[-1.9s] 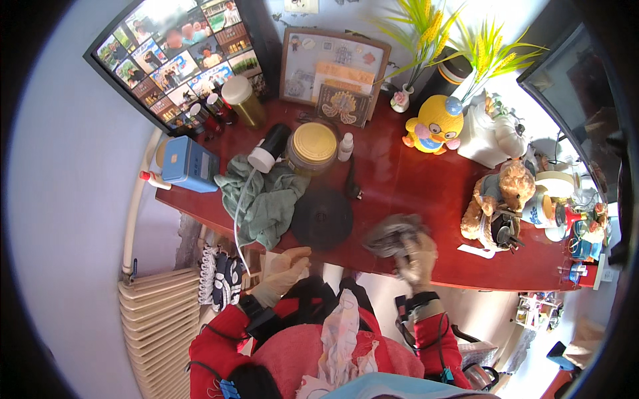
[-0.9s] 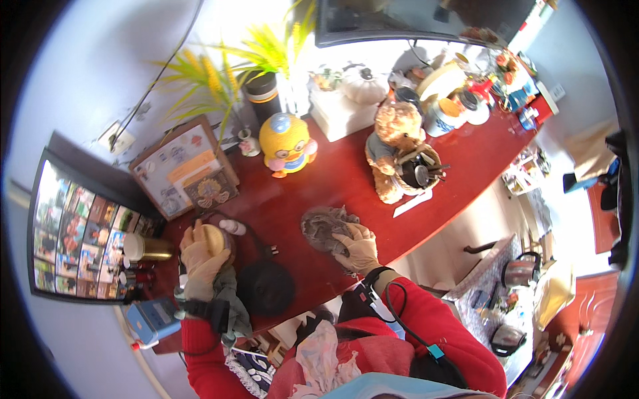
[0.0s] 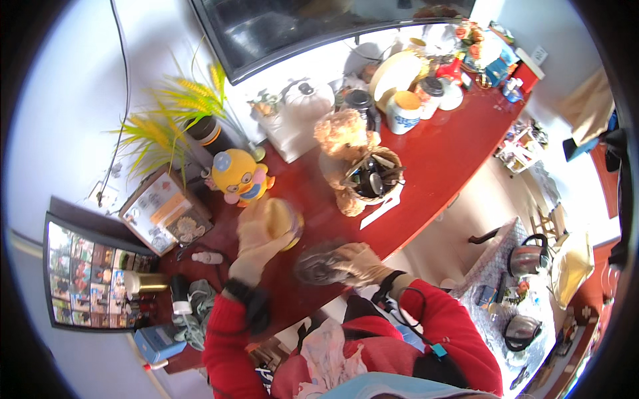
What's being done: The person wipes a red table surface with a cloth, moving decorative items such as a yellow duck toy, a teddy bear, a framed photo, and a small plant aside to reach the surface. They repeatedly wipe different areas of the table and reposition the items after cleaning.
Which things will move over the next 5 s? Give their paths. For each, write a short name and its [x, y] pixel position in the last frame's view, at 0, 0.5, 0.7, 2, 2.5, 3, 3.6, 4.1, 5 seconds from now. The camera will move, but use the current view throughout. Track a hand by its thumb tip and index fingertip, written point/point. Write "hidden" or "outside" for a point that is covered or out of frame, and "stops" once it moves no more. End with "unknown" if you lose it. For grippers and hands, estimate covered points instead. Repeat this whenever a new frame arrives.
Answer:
grey-brown wiping rag: [321, 264] [327, 259] [324, 262] [332, 247] [325, 248] [320, 248] [318, 252] [322, 252] [275, 252]
wide round jar with gold lid: [280, 222] [301, 178] stops
small white spray bottle: [207, 257] [207, 257] [207, 257] [208, 218] [254, 138] hidden hidden [267, 147] hidden
left hand: [290, 235]/[267, 195] [314, 189]/[295, 158] [310, 196]/[294, 175] [213, 218]/[209, 209] [252, 139]/[249, 131] [263, 140]/[253, 137] [261, 166]/[254, 165] [307, 204]/[301, 186] [241, 345]/[232, 334]
right hand: [345, 281]/[330, 266] [348, 275]/[338, 261] [350, 278]/[339, 263] [337, 265]/[336, 244] [331, 268]/[331, 248] [326, 268]/[324, 250] [325, 273]/[321, 256] [329, 271]/[326, 252] [291, 268]/[278, 255]

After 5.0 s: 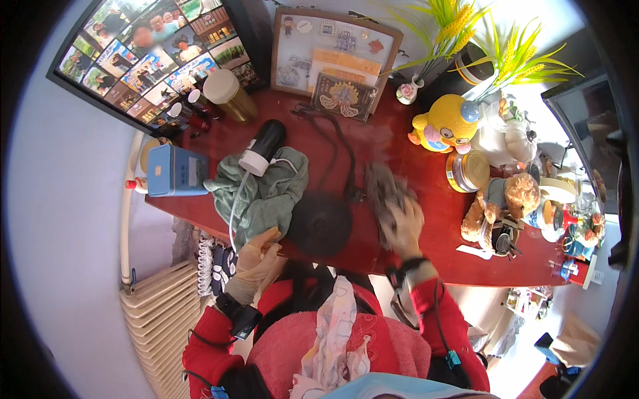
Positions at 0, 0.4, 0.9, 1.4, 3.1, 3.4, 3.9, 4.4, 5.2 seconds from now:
grey-brown wiping rag: [387, 197] [419, 230] [418, 229] [423, 225] [418, 215] [418, 220] [420, 226] [417, 228] [423, 223]
black and white water pump with hose: [263, 148] [263, 148] [267, 143] [229, 158] [164, 255] [177, 210] [173, 202] stops
green cloth: [260, 198] [260, 198] [260, 198] [260, 198] [260, 198] [260, 198] [260, 198] [260, 198] [197, 298]
left hand: [275, 246]/[275, 228] [249, 220]/[243, 205] [276, 165]/[252, 132] [240, 180]/[214, 154] [175, 265]/[157, 256] [182, 224]/[165, 212] [185, 210]/[164, 193] [263, 243]/[257, 203] [183, 308]/[177, 297]
right hand: [385, 221]/[389, 203] [410, 237]/[428, 228] [408, 236]/[427, 226] [412, 234]/[430, 224] [406, 232]/[423, 216] [409, 234]/[424, 219] [407, 235]/[428, 227] [402, 236]/[423, 230] [410, 233]/[432, 226]

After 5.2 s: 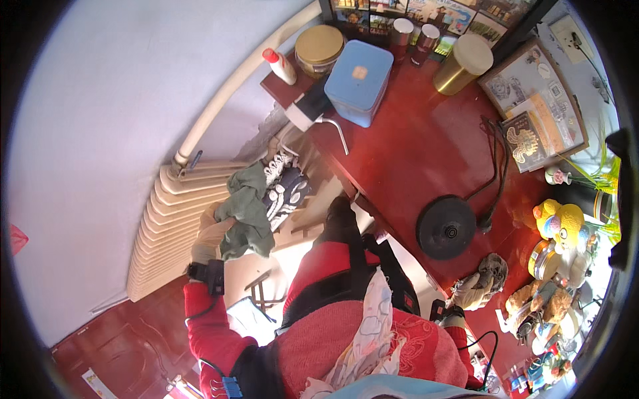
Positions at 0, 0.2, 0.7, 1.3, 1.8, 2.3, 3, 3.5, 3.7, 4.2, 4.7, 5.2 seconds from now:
grey-brown wiping rag: [490, 273] [489, 277] [484, 270] [479, 261] [479, 260] [509, 225] [485, 310] [486, 160] [409, 129] [475, 290] [467, 150] [496, 241]
green cloth: [247, 211] [266, 214] [266, 214] [266, 214] [266, 214] [266, 214] [266, 214] [266, 214] [266, 214] [266, 214] [266, 214] hidden
black round kettle base with cord: [446, 227] [446, 227] [446, 227] [446, 227] [434, 238] [422, 249] [373, 193] [347, 193] [339, 193] [360, 202] [422, 195] [448, 187]
left hand: [235, 220]/[230, 204] [257, 217]/[246, 197] [427, 210]/[434, 184] [464, 185]/[483, 179] [450, 167]/[459, 166] [385, 188]/[392, 183] [285, 205]/[290, 200] [261, 223]/[265, 217] [245, 218]/[252, 213] [258, 214]/[267, 209] [327, 186]/[340, 181] [376, 168]/[384, 163]
right hand: [478, 274]/[493, 279] [474, 275]/[490, 274] [467, 270]/[485, 273] [457, 262]/[476, 264] [457, 261]/[477, 263] [493, 227]/[512, 221] [470, 301]/[482, 301] [459, 171]/[475, 158] [393, 165]/[402, 146] [448, 291]/[466, 286] [458, 179]/[472, 163] [475, 250]/[495, 248]

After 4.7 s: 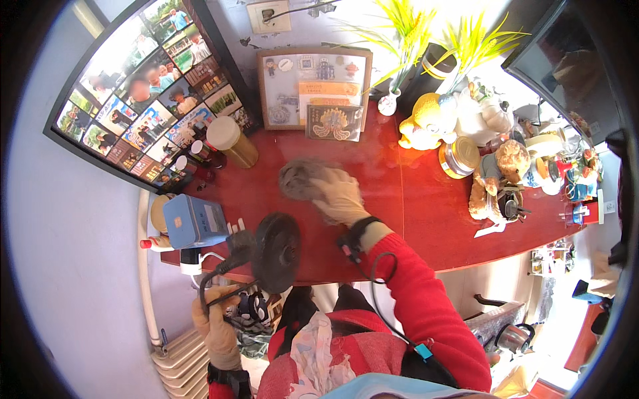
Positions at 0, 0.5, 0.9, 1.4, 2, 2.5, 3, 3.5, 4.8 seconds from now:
grey-brown wiping rag: [304, 180] [406, 197] [404, 196] [403, 197] [402, 198] [402, 199] [402, 198] [382, 173] [403, 196]
black round kettle base with cord: [276, 251] [310, 219] [309, 221] [313, 211] stops
clear case with peacock ornament: [333, 123] [333, 123] [333, 123] [333, 123] [339, 128] [341, 131] [338, 130] [297, 185] [298, 225]
left hand: [212, 299]/[217, 291] [250, 259]/[254, 250] [250, 254]/[249, 246] [299, 167]/[292, 152] [314, 141]/[306, 138] [317, 141]/[312, 135] [315, 140]/[315, 141] [271, 199]/[272, 191] [273, 233]/[267, 224]
right hand: [319, 203]/[316, 182] [399, 222]/[411, 203] [396, 217]/[410, 200] [394, 217]/[409, 202] [393, 219]/[408, 204] [393, 220]/[408, 205] [392, 218]/[407, 204] [371, 192]/[382, 175] [399, 222]/[411, 205]

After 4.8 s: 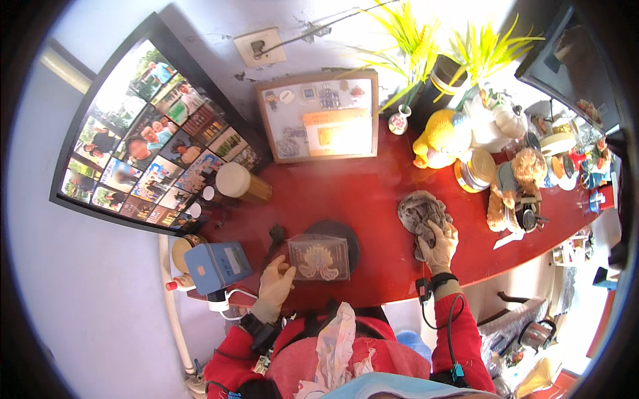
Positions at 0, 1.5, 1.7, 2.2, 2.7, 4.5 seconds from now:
grey-brown wiping rag: [421, 214] [395, 199] [372, 179] [372, 179] [411, 236] [336, 178]
wooden picture frame: [318, 116] [326, 117] [324, 118] [322, 133] [329, 147] [406, 223]
left hand: [295, 267]/[288, 257] [295, 89]/[304, 76] [294, 89]/[303, 75] [309, 122]/[308, 97] [313, 153]/[312, 132] [325, 184]/[352, 183]
right hand: [419, 241]/[429, 223] [389, 223]/[397, 204] [366, 201]/[372, 181] [366, 200]/[372, 181] [407, 262]/[417, 246] [328, 217]/[328, 192]

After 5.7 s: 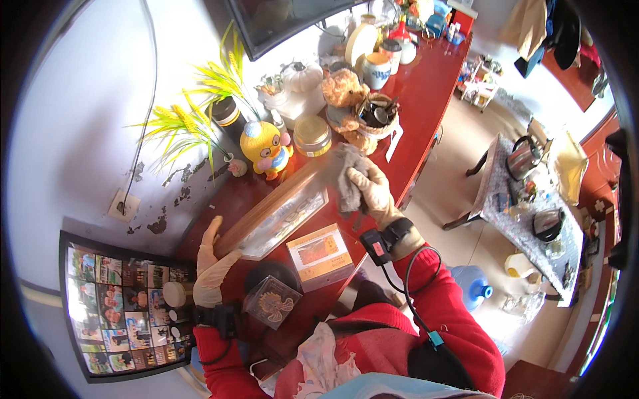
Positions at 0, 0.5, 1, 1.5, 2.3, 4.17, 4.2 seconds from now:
grey-brown wiping rag: [347, 177] [325, 189] [322, 191] [267, 204] [263, 229] [250, 251] [254, 251]
wooden picture frame: [279, 213] [277, 208] [269, 206] [268, 196] [270, 193] [263, 218] [263, 218]
left hand: [238, 250]/[220, 218] [242, 243]/[235, 216] [237, 236]/[229, 211] [238, 223]/[230, 204] [236, 216]/[233, 202] [243, 249]/[230, 243] [245, 249]/[234, 243]
right hand: [347, 170]/[345, 156] [325, 190]/[320, 180] [316, 187]/[316, 176] [254, 233]/[251, 206] [262, 259]/[249, 243] [277, 205]/[263, 183] [276, 205]/[263, 182]

